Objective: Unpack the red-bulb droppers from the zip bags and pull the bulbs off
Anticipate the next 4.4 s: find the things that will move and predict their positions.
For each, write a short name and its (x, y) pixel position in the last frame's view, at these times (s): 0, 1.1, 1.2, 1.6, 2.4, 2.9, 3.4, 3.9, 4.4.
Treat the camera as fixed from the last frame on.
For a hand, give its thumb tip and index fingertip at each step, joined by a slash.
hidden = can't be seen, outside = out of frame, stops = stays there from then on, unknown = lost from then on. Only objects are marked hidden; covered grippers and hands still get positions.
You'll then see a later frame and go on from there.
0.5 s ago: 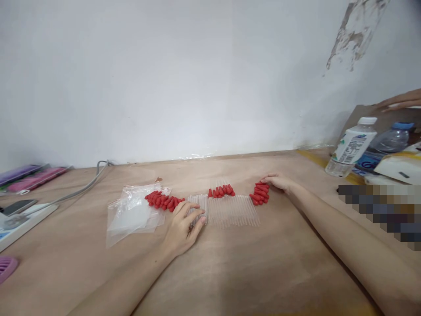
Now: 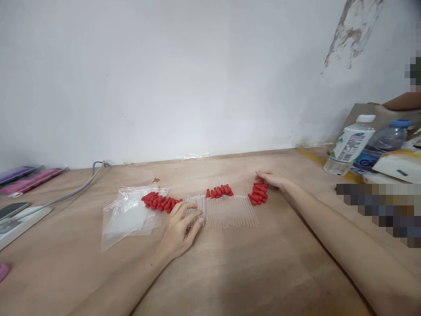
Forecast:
red rubber bulb: hidden (226, 183) (228, 179) (223, 223) (220, 236) (223, 240) (253, 181) (252, 179) (254, 182)
clear dropper tube: hidden (218, 181) (217, 178) (212, 223) (215, 236) (215, 240) (206, 213) (204, 204) hidden
left hand: (200, 220)/(204, 214) (201, 220)/(205, 211) (200, 219)/(204, 208) (207, 225)/(213, 215) (213, 238)/(216, 234) (210, 243)/(215, 241) (195, 220)/(201, 215) (200, 215)/(206, 214) (213, 224)/(215, 216)
right hand: (256, 170)/(256, 179) (225, 182)/(224, 184) (228, 183)/(226, 183) (232, 225)/(227, 223) (224, 237)/(221, 233) (229, 242)/(223, 239) (251, 187)/(248, 185) (250, 180)/(250, 179) (253, 184)/(255, 183)

